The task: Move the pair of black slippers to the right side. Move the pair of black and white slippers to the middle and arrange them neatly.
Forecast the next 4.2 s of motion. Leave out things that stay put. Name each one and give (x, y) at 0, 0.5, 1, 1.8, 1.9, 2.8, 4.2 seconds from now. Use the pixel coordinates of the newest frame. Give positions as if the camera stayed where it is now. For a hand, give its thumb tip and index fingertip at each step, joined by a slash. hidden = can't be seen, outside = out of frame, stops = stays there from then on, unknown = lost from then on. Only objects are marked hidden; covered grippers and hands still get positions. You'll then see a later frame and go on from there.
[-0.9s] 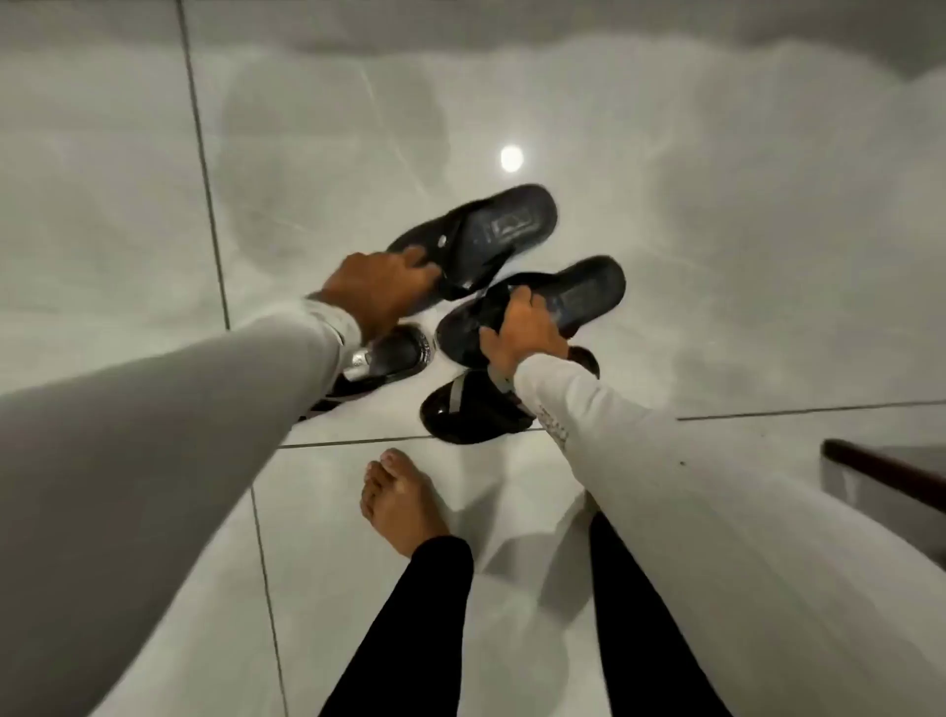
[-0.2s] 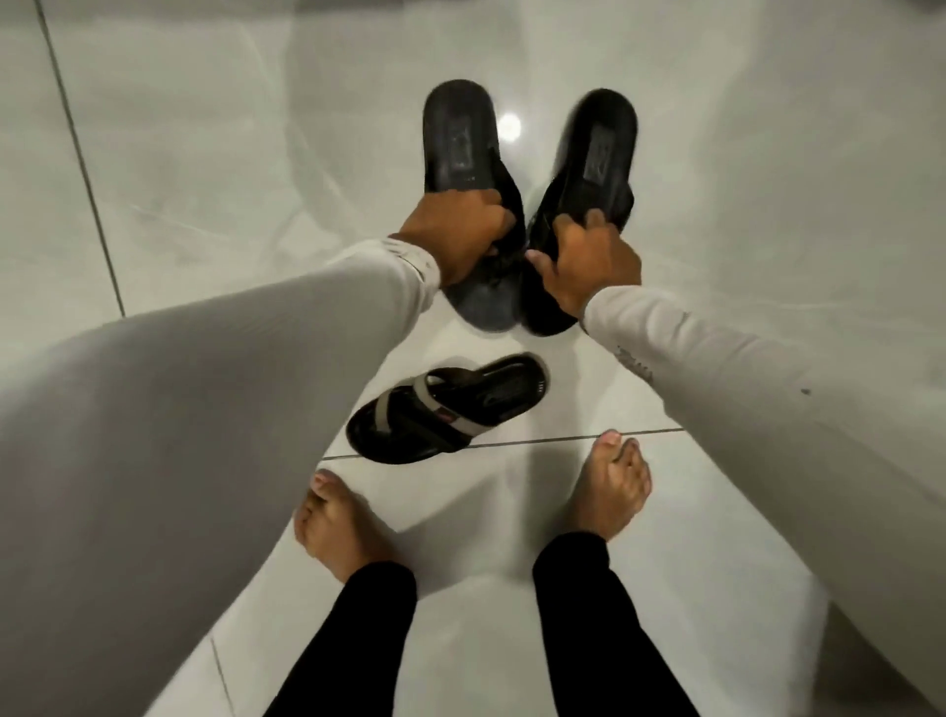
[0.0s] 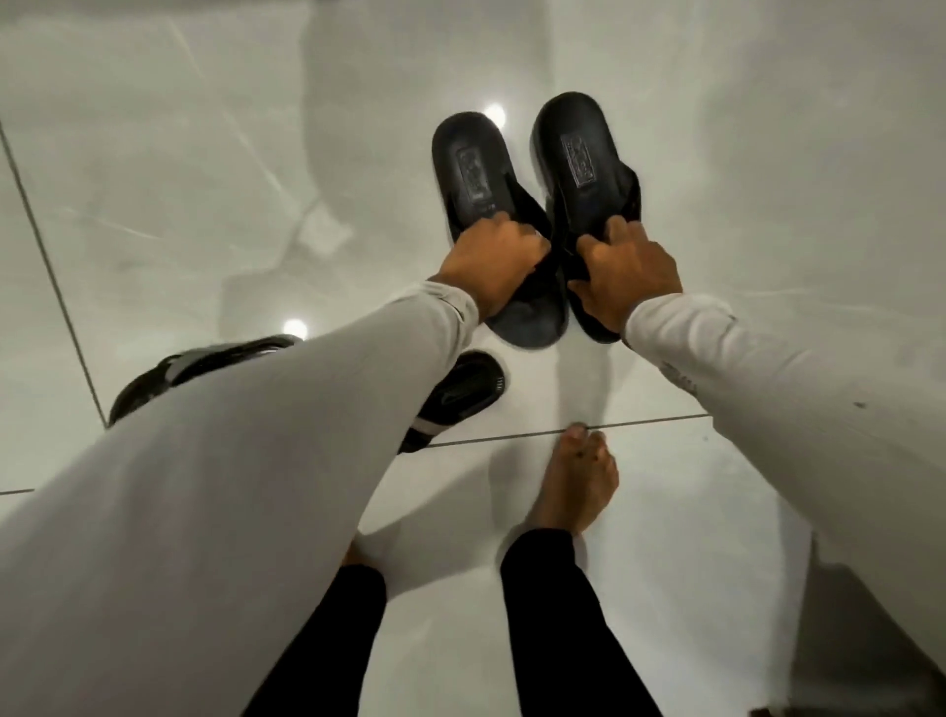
black flip-flop slipper: (498, 229) (568, 267) stops
black flip-flop slipper: (588, 216) (651, 254) (667, 253) stops
black slipper with white straps: (440, 404) (440, 404) (440, 404) (405, 347) (397, 334) (370, 303) (178, 124)
black slipper with white straps: (200, 370) (200, 370) (200, 370) (198, 382) (205, 358) (237, 324) outside
left hand: (526, 256)/(531, 244) (593, 311)/(611, 292) (433, 373)/(412, 301) (165, 374)/(169, 356) (182, 359)/(181, 341) (264, 340)/(247, 306) (101, 188)/(26, 44)
right hand: (574, 282)/(592, 254) (652, 314)/(660, 292) (585, 325)/(606, 262) (303, 368)/(328, 363) (289, 349)/(313, 340) (341, 349)/(315, 310) (114, 161)/(81, 49)

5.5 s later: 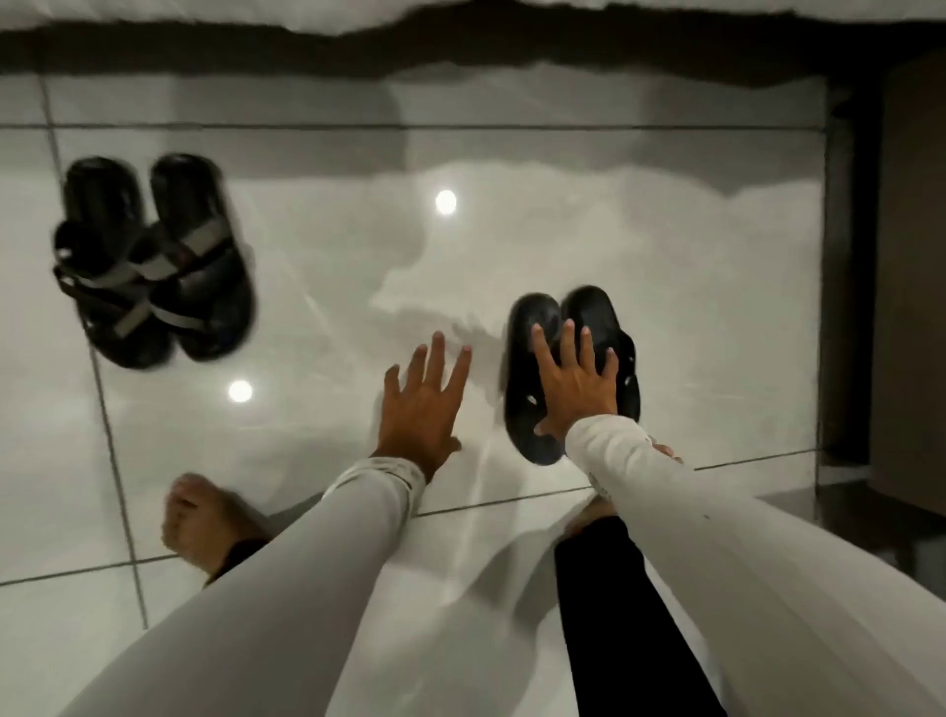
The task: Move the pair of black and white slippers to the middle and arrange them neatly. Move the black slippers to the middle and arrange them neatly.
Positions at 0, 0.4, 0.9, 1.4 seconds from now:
black flip-flop slipper: (534, 378) (534, 373) (552, 288) (557, 240)
black flip-flop slipper: (605, 365) (589, 363) (603, 283) (613, 236)
left hand: (460, 447)/(463, 341) (576, 413)/(566, 343) (592, 323)/(588, 241) (583, 288)/(586, 195)
right hand: (533, 424)/(541, 322) (599, 405)/(597, 344) (615, 321)/(622, 252) (620, 288)/(627, 205)

